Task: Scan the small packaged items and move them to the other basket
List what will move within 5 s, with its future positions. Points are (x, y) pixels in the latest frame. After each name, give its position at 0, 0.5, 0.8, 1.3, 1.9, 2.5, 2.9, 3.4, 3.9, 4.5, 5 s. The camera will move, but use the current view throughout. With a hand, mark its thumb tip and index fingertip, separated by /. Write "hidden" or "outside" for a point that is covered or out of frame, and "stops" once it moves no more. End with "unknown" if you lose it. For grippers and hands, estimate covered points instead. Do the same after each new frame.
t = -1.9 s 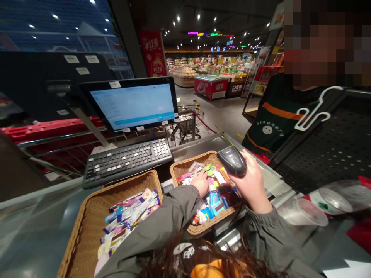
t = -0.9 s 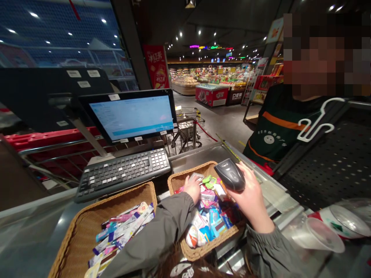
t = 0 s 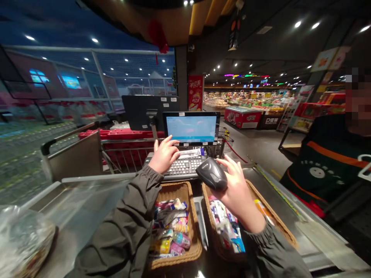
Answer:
black handheld barcode scanner: (212, 175) (195, 183) (190, 185) (176, 189) (249, 186) (248, 182) (249, 177) (253, 177) (236, 176) (209, 185) (198, 189)
white and purple stick packet: (191, 153) (177, 154) (171, 165) (160, 207) hidden hidden hidden hidden hidden hidden hidden
white and purple stick packet: hidden hidden hidden hidden hidden hidden hidden (222, 197) (213, 162) (193, 161) (177, 167)
left hand: (179, 153)/(179, 158) (162, 156)/(163, 160) (155, 167)/(156, 170) (150, 196)/(152, 196) (199, 193)/(201, 191) (218, 201)/(221, 201) (220, 199)/(224, 198) (220, 189)/(222, 189) (203, 155)/(204, 157) (181, 152)/(184, 154) (165, 159)/(168, 160)
right hand: (212, 186)/(212, 174) (196, 193)/(195, 177) (189, 197)/(189, 183) (176, 201)/(177, 189) (242, 197)/(250, 182) (246, 192)/(248, 179) (247, 186)/(248, 176) (250, 186)/(254, 172) (232, 186)/(235, 171) (209, 196)/(207, 179) (197, 200)/(197, 187)

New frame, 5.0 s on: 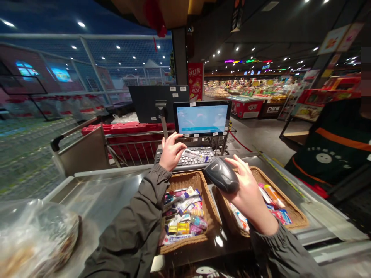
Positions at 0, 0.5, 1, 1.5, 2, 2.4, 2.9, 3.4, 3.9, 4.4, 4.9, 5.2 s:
black handheld barcode scanner: (221, 175) (208, 176) (216, 179) (280, 176) (288, 170) (289, 169) (276, 164) (241, 161) (228, 167) (217, 174) (213, 181) (214, 186)
white and purple stick packet: (196, 156) (178, 188) (170, 204) (171, 205) stops
flat pink candy packet: hidden hidden hidden hidden (250, 194) (249, 193) (228, 157) (206, 144) (191, 147) (181, 149) (177, 165) (180, 187)
left hand: (183, 149)/(186, 150) (170, 180)/(172, 182) (162, 206)/(162, 204) (214, 197)/(214, 191) (252, 205)/(247, 192) (247, 199)/(244, 188) (217, 164)/(220, 151) (194, 154)/(197, 139) (178, 157)/(181, 141) (167, 161)/(169, 144) (166, 179)/(168, 162) (174, 199)/(174, 185)
right hand: (221, 186)/(220, 174) (208, 188)/(209, 178) (215, 189)/(217, 180) (274, 184)/(280, 174) (283, 179)/(287, 169) (284, 176)/(289, 168) (272, 172)/(275, 163) (240, 172)/(240, 159) (225, 178)/(226, 164) (218, 185)/(215, 170) (212, 194)/(212, 180) (215, 199)/(213, 184)

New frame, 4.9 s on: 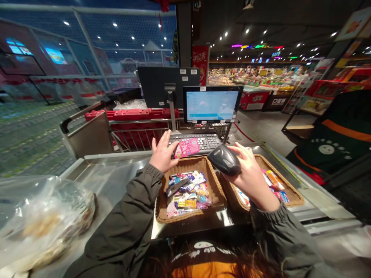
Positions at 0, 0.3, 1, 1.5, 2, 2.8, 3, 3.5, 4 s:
black handheld barcode scanner: (224, 160) (225, 165) (272, 163) (296, 162) (297, 157) (264, 148) (249, 146) (229, 152) (221, 160)
flat pink candy packet: (187, 148) (188, 169) (199, 203) stops
white and purple stick packet: hidden hidden hidden hidden hidden (240, 132) (230, 128) (213, 130) (191, 148)
left hand: (177, 159)/(179, 144) (183, 179)/(183, 167) (211, 191)/(213, 180) (251, 185)/(248, 177) unknown
right hand: (224, 170)/(223, 159) (226, 176)/(224, 164) (268, 171)/(270, 162) (290, 171)/(294, 163) (294, 165)/(296, 156) (262, 155)/(263, 147) (249, 154)/(249, 144) (231, 162)/(228, 148) (222, 170)/(220, 158)

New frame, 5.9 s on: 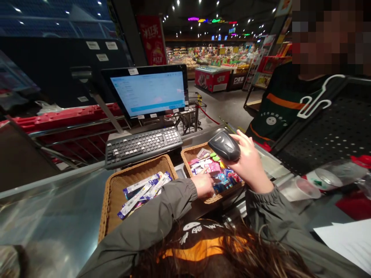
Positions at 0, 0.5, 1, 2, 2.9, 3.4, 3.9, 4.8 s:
black handheld barcode scanner: (224, 145) (226, 142) (226, 141) (228, 140) (185, 157) (179, 166) (176, 168) (209, 152)
white egg-shaped candy: hidden hidden (207, 182) (207, 173) (154, 138) (145, 145) (135, 159) hidden
left hand: (212, 196)/(212, 195) (207, 172)/(208, 176) (205, 190)/(206, 182) (210, 179)/(208, 176) (143, 133)/(161, 131) (132, 140)/(152, 135) (127, 155)/(140, 156) (162, 191)/(157, 182)
right hand: (223, 157)/(223, 144) (224, 153)/(224, 139) (224, 151)/(224, 140) (226, 151)/(227, 142) (187, 166)/(183, 154) (180, 177)/(175, 163) (179, 181)/(174, 168) (207, 164)/(209, 151)

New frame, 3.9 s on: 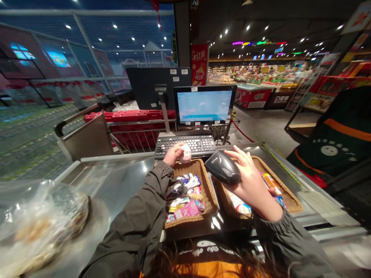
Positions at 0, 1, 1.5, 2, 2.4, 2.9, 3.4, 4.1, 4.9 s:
black handheld barcode scanner: (223, 168) (253, 162) (285, 169) (281, 166) (269, 164) (238, 172) (226, 178) (220, 175) (254, 177)
white egg-shaped candy: hidden hidden hidden (245, 197) (226, 158) (195, 157) (182, 162) (177, 172) hidden
left hand: (183, 148)/(186, 152) (195, 188)/(191, 179) (246, 200)/(249, 199) (254, 194)/(252, 197) (216, 161)/(220, 164) (184, 159)/(188, 164) (172, 164)/(174, 170) (171, 169)/(173, 171) (194, 204)/(195, 201)
right hand: (224, 179)/(221, 166) (249, 173)/(253, 162) (278, 178)/(283, 167) (276, 175)/(279, 163) (265, 174)/(266, 161) (239, 177)/(231, 163) (226, 182)/(220, 171) (221, 185)/(215, 172) (252, 188)/(249, 171)

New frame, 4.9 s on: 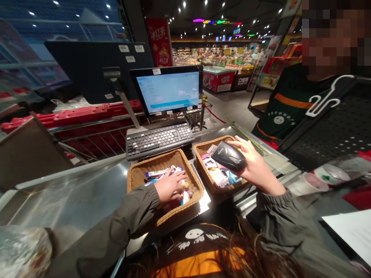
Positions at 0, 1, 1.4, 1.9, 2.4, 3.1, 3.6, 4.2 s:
black handheld barcode scanner: (229, 156) (270, 144) (267, 142) (265, 141) (265, 141) (216, 143) (200, 153) (196, 161)
blue and red candy stick pack: hidden (247, 166) (248, 164) (241, 161) (238, 158) (185, 123) (162, 125) (162, 147)
left hand: (181, 195)/(182, 192) (241, 176)/(245, 169) (243, 170)/(242, 167) (236, 162)/(236, 158) (231, 159)/(231, 158) (177, 129)/(176, 130) (154, 134)/(154, 134) (156, 153)/(155, 153)
right hand: (229, 166)/(225, 152) (266, 153)/(268, 142) (263, 149)/(265, 141) (261, 149)/(263, 140) (261, 148)/(262, 140) (218, 151)/(214, 140) (202, 163)/(196, 147) (197, 171)/(195, 159)

